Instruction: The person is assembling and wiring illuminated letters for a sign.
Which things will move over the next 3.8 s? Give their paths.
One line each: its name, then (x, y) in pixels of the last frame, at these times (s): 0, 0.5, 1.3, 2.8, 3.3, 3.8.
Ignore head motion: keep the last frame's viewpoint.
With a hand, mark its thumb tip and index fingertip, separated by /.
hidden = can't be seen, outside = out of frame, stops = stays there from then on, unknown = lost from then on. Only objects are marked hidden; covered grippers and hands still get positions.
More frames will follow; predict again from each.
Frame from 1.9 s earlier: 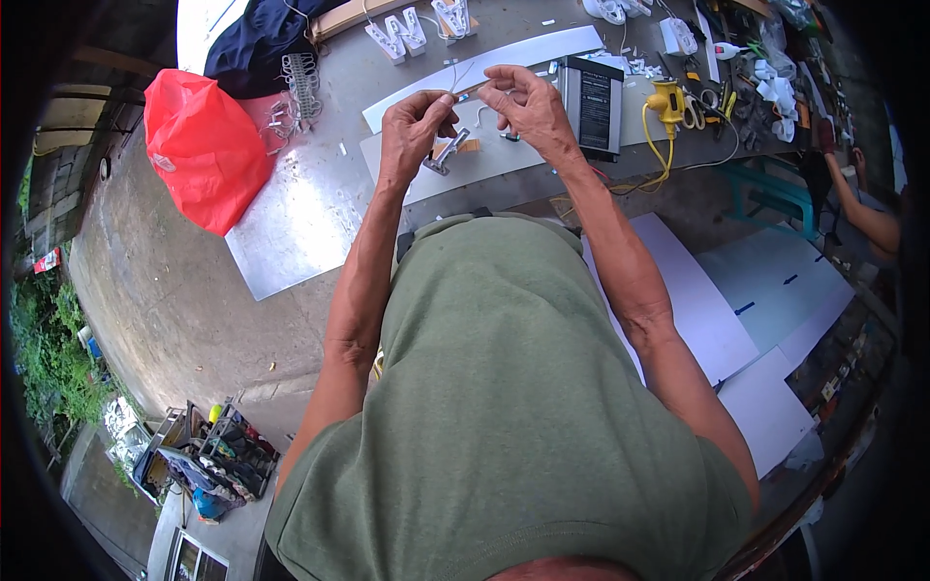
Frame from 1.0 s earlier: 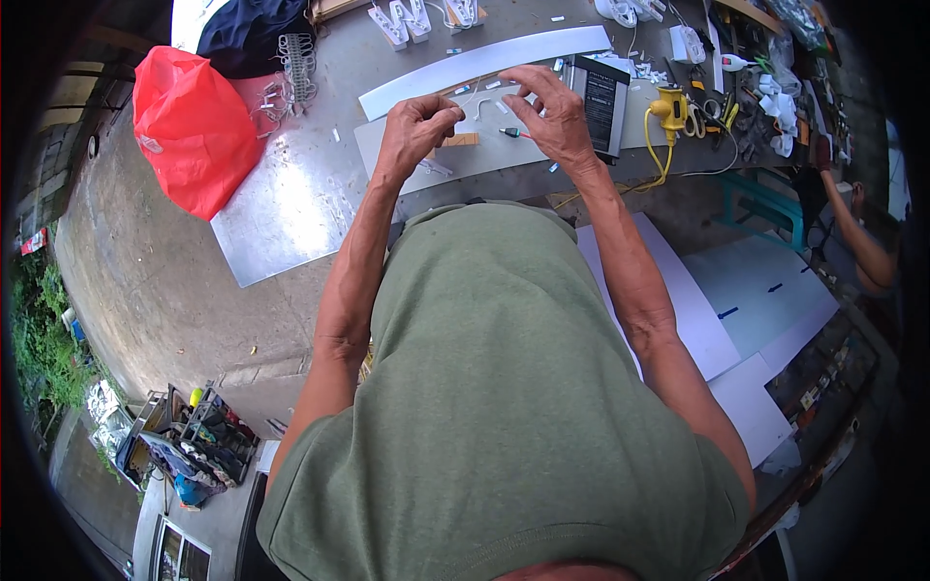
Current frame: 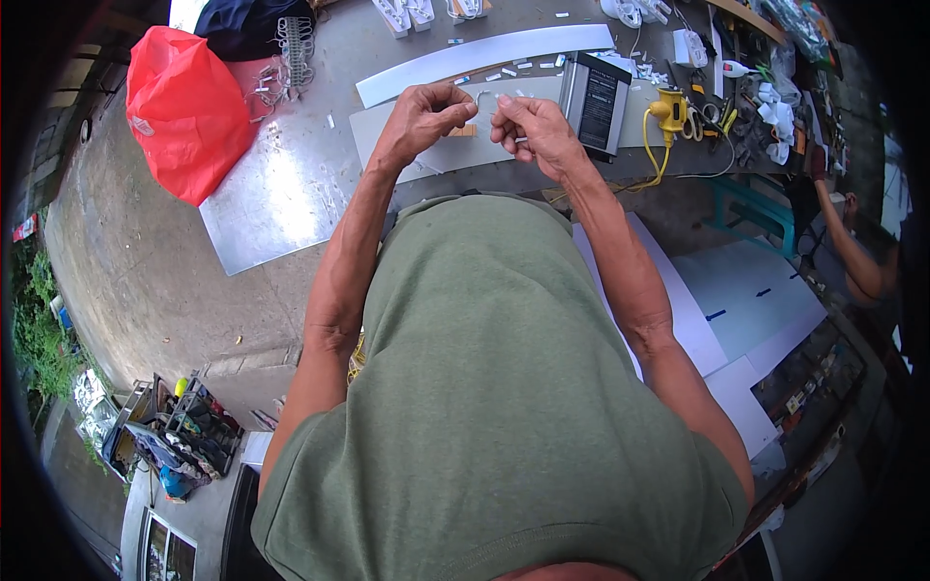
white LED letter T with wire leads: (426, 166) (409, 180) (399, 146) (398, 122) (400, 125) (398, 117)
black plug connector on red wire: (509, 125) (509, 125) (509, 125) (550, 92) (527, 96) (525, 110)
left hand: (473, 105)/(470, 106) (481, 136)/(474, 140) (442, 83)/(441, 88) (501, 98)/(492, 106) (505, 107)/(494, 114) (497, 96)/(492, 96)
right hand: (496, 109)/(494, 118) (490, 131)/(492, 125) (530, 115)/(536, 113) (542, 117)/(541, 101) (519, 120)/(523, 112) (530, 119)/(530, 113)

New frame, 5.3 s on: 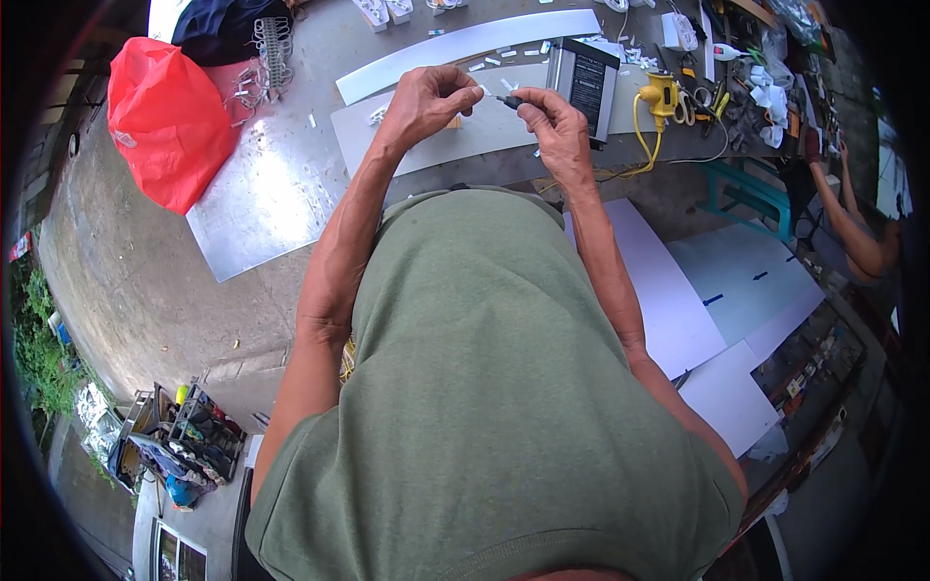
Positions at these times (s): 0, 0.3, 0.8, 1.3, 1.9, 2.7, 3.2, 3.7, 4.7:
black plug connector on red wire: (511, 102) (505, 103) (500, 108) (496, 109) (501, 110) (495, 116) (493, 118) (494, 117) (493, 82)
left hand: (481, 91)/(472, 97) (485, 97)/(480, 96) (480, 106)/(477, 101) (484, 106)/(480, 106) (487, 102)/(483, 103) (476, 112)/(475, 118) (476, 117)/(477, 122) (480, 117)/(482, 120) (473, 80)/(475, 77)
right hand: (519, 109)/(515, 98) (513, 109)/(509, 97) (509, 116)/(497, 95) (509, 117)/(492, 100) (512, 115)/(505, 91) (508, 121)/(491, 109) (508, 127)/(490, 114) (507, 127)/(492, 114) (498, 90)/(488, 78)

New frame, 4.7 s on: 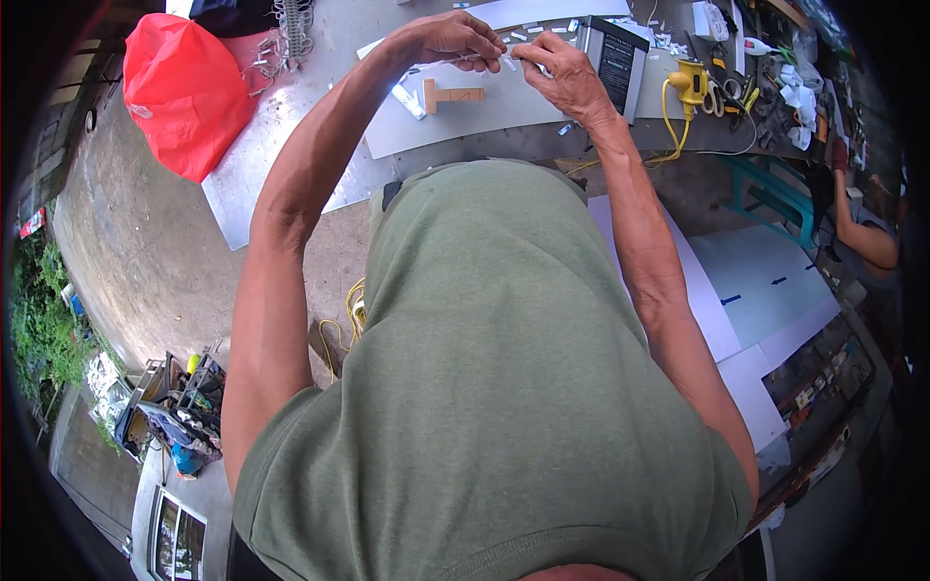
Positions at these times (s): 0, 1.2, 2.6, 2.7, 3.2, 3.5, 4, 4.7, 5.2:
white LED letter T with wire leads: (407, 99) (402, 98) (394, 104) (401, 104) (508, 38) outside outside outside outside
tan cutout letter T: (450, 94) (452, 94) outside outside outside outside outside hidden hidden
black plug connector on red wire: (519, 57) (545, 58) stops
left hand: (498, 54)/(501, 52) (443, 50)/(444, 35) (365, 101)/(356, 97) (377, 96)/(370, 90) (486, 22)/(479, 8) outside outside outside outside
right hand: (524, 65)/(514, 53) (480, 100)/(481, 69) (503, 27)/(501, 24) (490, 41)/(488, 38) (491, 61)/(498, 39) (554, 1)/outside outside outside outside

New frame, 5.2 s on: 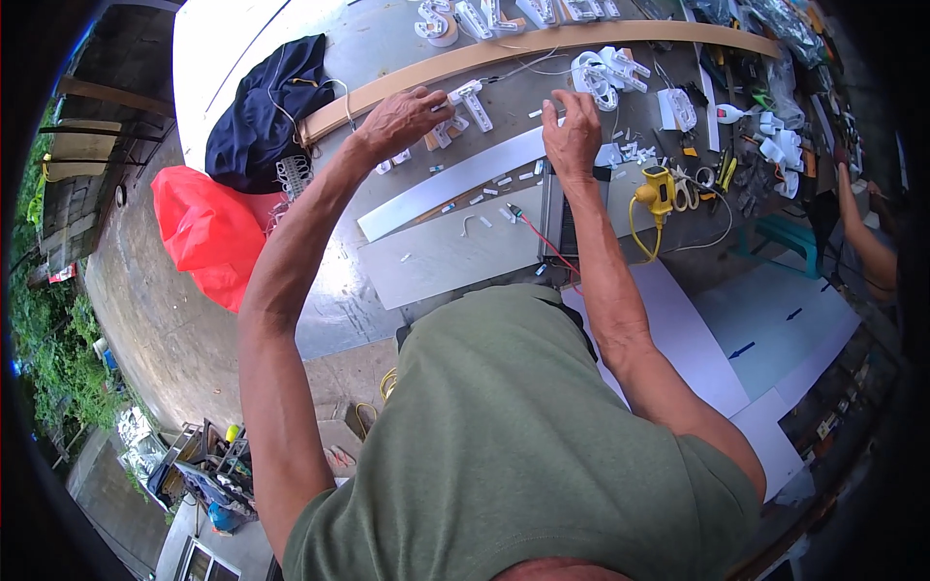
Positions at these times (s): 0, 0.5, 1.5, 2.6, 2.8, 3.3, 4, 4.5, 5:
white LED letter A: (448, 128) (452, 116) (427, 91) (436, 119) stops
rounded white LED letter with wire leads: (591, 78) (591, 78) (591, 78) (591, 78) (591, 78) (593, 77) (521, 186) (437, 267) (420, 271)
left hand: (427, 119)/(450, 108) (414, 125)/(441, 106) (392, 76)/(403, 72) (407, 101)/(413, 83) (403, 125)/(401, 106) (494, 211)/(497, 190) (474, 205)/(475, 181) (437, 252)/(442, 242) (430, 260)/(431, 249)
right hand: (548, 106)/(556, 96) (585, 102)/(608, 89) (423, 113)/(434, 90) (442, 147)/(458, 113) (550, 121)/(561, 110) (585, 99)/(611, 82) (545, 197)/(523, 170) (455, 268)/(455, 230) (481, 280)/(476, 277)

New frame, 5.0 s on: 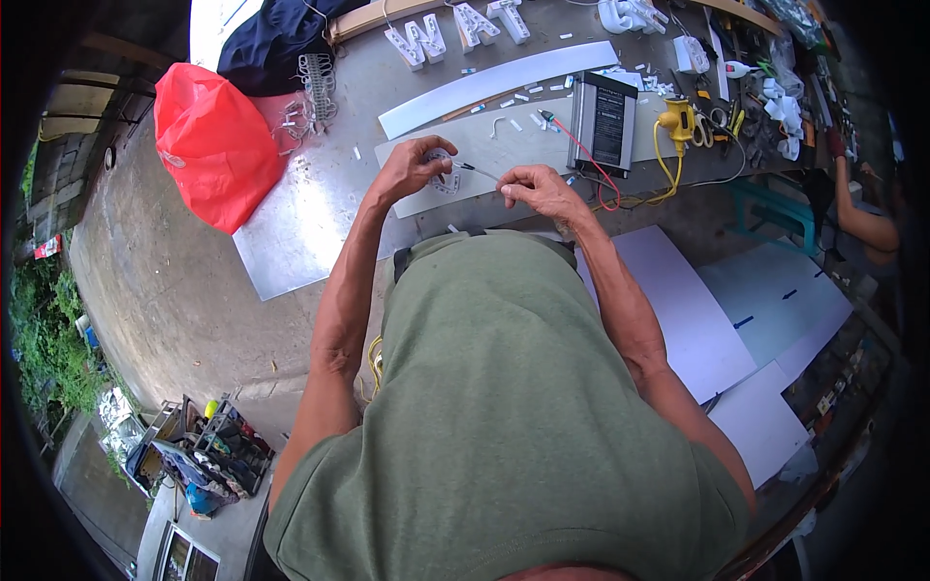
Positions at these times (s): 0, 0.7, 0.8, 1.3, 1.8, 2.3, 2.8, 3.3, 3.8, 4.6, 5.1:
left hand: (453, 163)/(453, 156) (464, 169)/(474, 142) (485, 179)/(496, 150) (485, 154)/(485, 148) (500, 159)/(501, 148) (485, 155)/(489, 158) (485, 179)/(486, 178) (487, 185)/(489, 180) (489, 197)/(493, 188) (486, 198)/(489, 188) (483, 158)/(484, 156)
right hand: (507, 189)/(499, 189) (520, 167)/(525, 164) (508, 165)/(513, 161) (500, 164)/(511, 146) (504, 152)/(502, 155) (491, 173)/(493, 173) (500, 182)/(504, 179) (508, 194)/(514, 188) (504, 197)/(509, 204) (504, 199)/(510, 196) (558, 123)/(557, 114)

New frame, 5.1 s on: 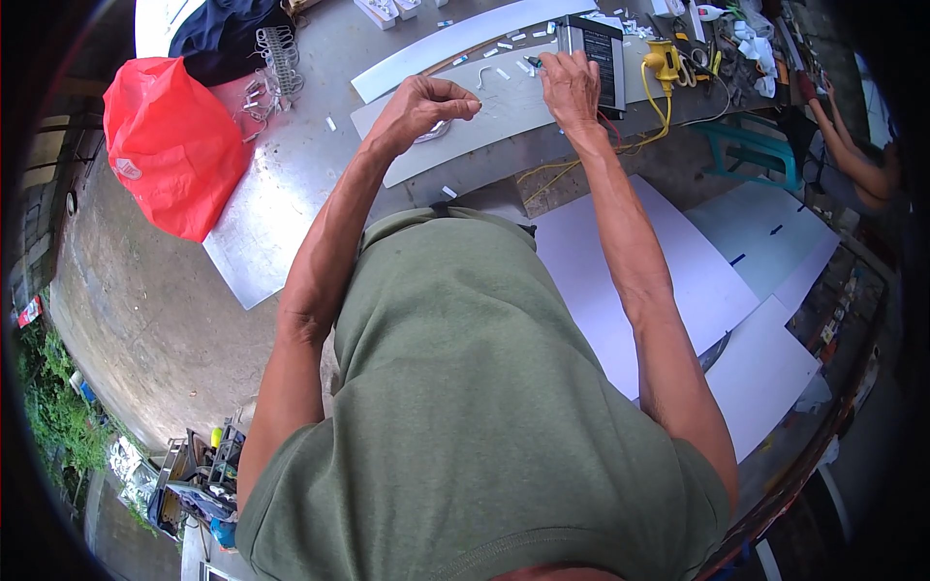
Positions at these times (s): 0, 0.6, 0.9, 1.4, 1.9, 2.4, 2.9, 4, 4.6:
black plug connector on red wire: (535, 61) (538, 104) (529, 113) (522, 104) (504, 119) (530, 118) (522, 119) (510, 133) (507, 136)
left hand: (476, 108)/(474, 107) (483, 116)/(479, 112) (486, 121)/(482, 116) (483, 125)/(482, 122) (493, 125)/(490, 117) (486, 122)/(482, 119) (485, 121)/(480, 118) (494, 130)/(489, 127) (500, 135)/(497, 136)
right hand: (543, 71)/(542, 61) (548, 110)/(540, 96) (538, 115)/(532, 103) (514, 132)/(511, 116) (506, 129)/(505, 132) (537, 124)/(533, 110) (530, 124)/(526, 110) (506, 148)/(501, 121) (505, 144)/(505, 128)

